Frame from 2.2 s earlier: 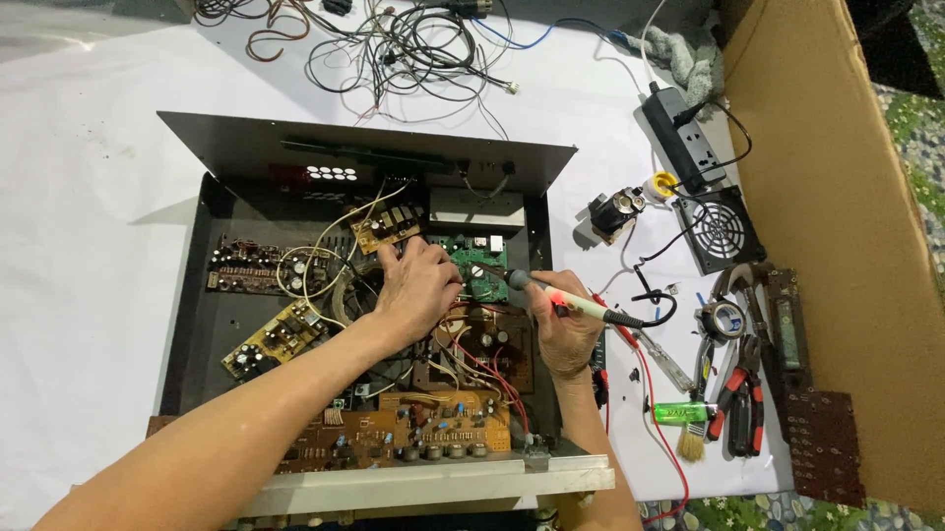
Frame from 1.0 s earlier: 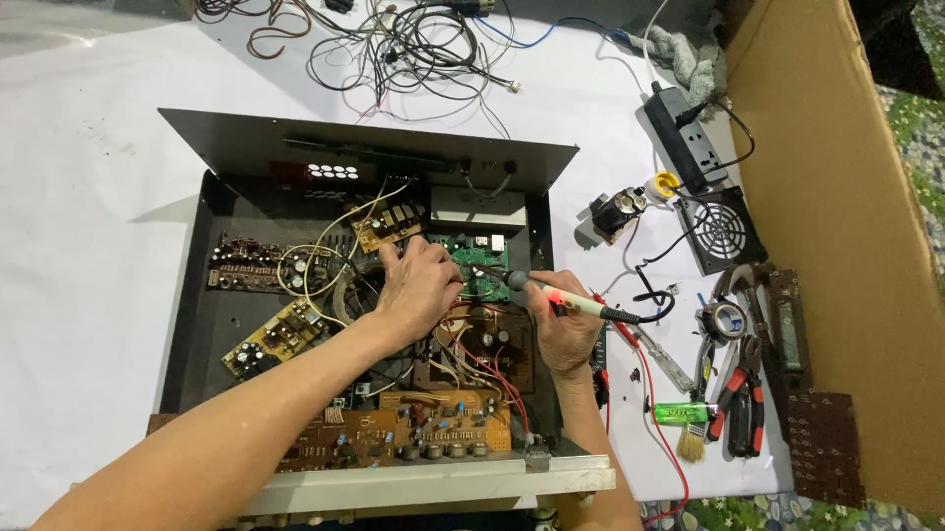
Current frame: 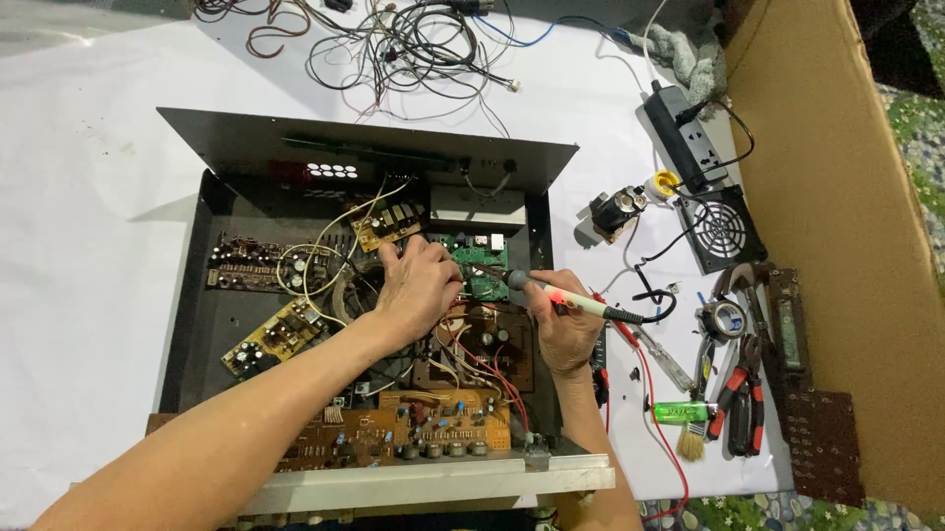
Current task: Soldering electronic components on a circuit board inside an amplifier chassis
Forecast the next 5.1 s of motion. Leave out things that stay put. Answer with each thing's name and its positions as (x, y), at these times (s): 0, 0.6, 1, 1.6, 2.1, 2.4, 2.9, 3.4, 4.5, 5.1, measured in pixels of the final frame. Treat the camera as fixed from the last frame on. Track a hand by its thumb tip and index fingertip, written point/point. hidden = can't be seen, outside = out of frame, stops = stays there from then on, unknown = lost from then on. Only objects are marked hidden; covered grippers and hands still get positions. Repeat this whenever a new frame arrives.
soldering iron: (558, 295) (560, 291) (559, 291) (563, 292) (564, 293) (562, 292) (564, 292) (562, 291) (605, 293) (598, 290)
left hand: (458, 288)/(455, 286) (454, 278)/(454, 272) (452, 272)/(451, 261) stops
right hand: (526, 278)/(528, 274) (534, 276)/(533, 273) (529, 277)/(531, 272) (535, 277)/(533, 275) (540, 278)/(535, 275) (533, 280)/(534, 278) (536, 278)/(537, 275) (533, 277)/(533, 276) (590, 274)/(583, 279) (579, 269)/(572, 275)

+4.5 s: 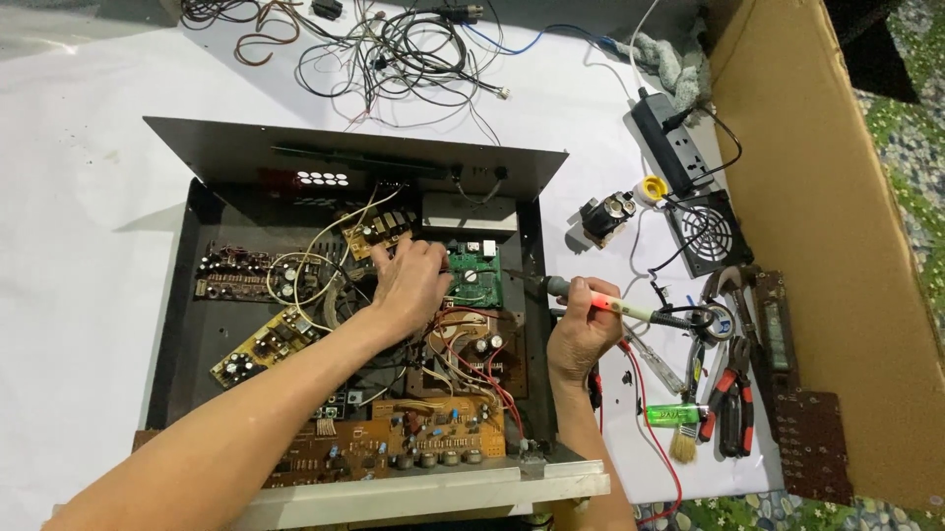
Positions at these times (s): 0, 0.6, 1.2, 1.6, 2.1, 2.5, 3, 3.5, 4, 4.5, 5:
left hand: (450, 281)/(442, 269) (454, 283)/(443, 266) (457, 284)/(443, 266) (457, 284)/(444, 266) (456, 284)/(443, 267) (455, 284)/(443, 266) (456, 284)/(443, 266) (456, 284)/(444, 265) (456, 283)/(443, 265) (454, 269)/(447, 249) (418, 325)/(415, 303)

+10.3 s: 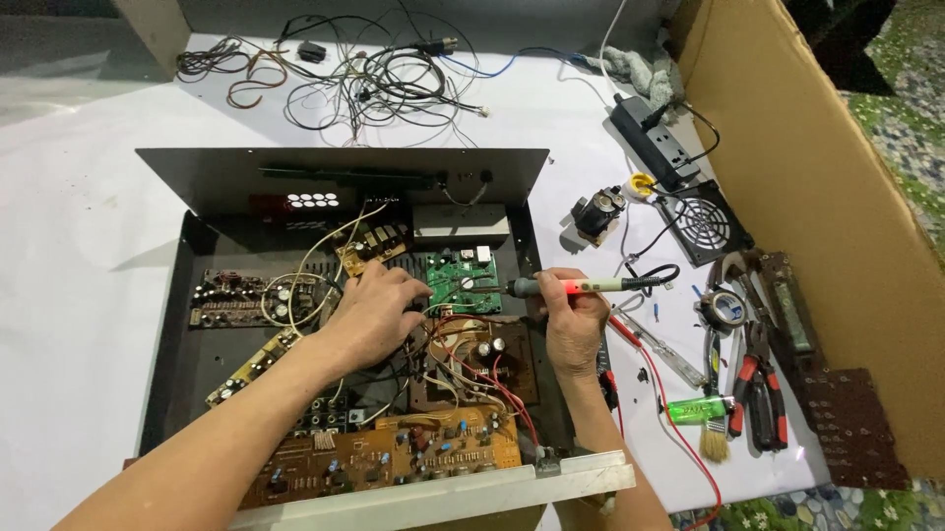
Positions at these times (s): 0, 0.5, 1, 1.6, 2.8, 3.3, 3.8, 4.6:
soldering iron: (567, 286) (591, 291) (593, 290) (621, 289) (616, 288) stops
left hand: (420, 319)/(423, 295) (435, 317)/(428, 310) (432, 319)/(431, 310) (454, 340)/(450, 325) (446, 341)/(446, 323) (447, 342)/(446, 324) (446, 342)/(445, 324) (507, 353)/(492, 343)
right hand: (543, 274)/(536, 280) (573, 274)/(563, 283) (573, 275)/(562, 285) (603, 274)/(588, 289) (597, 276)/(585, 293) stops

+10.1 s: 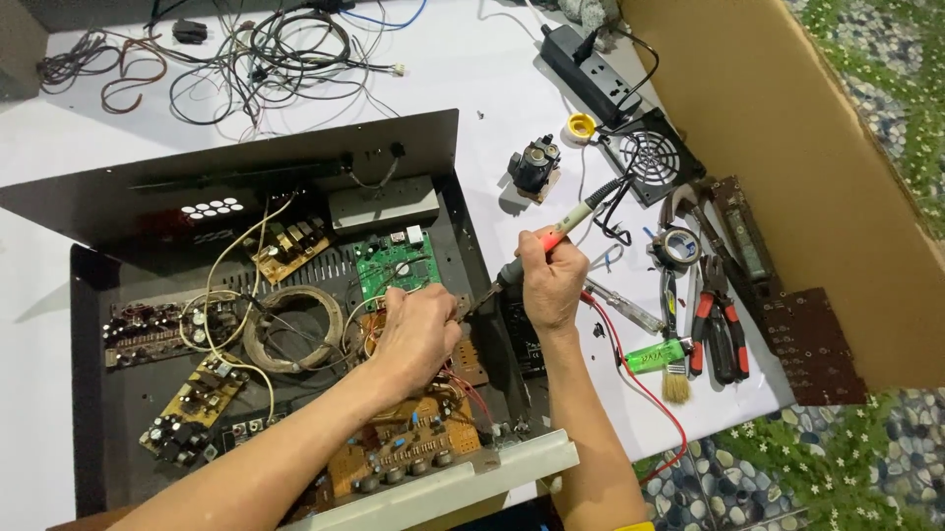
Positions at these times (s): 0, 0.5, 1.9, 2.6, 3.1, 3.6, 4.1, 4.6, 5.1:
soldering iron: (546, 242) (544, 242) (837, 142) (575, 180) (582, 162) (556, 236) (657, 168) outside (570, 160)
left hand: (449, 333)/(448, 338) (448, 333)/(444, 339) (360, 332)/(357, 322) (352, 332)/(344, 329) (356, 332)/(348, 325) (356, 336)/(349, 329) (359, 335)/(349, 329) (364, 341)/(359, 336) (364, 342)/(353, 345)
right hand: (522, 232)/(515, 256) (521, 234)/(514, 257) (813, 122)/(846, 96) (567, 179)/(572, 174) (600, 156)/(581, 158) (577, 218)/(569, 205) (619, 169)/(620, 143) outside (572, 168)/(568, 174)

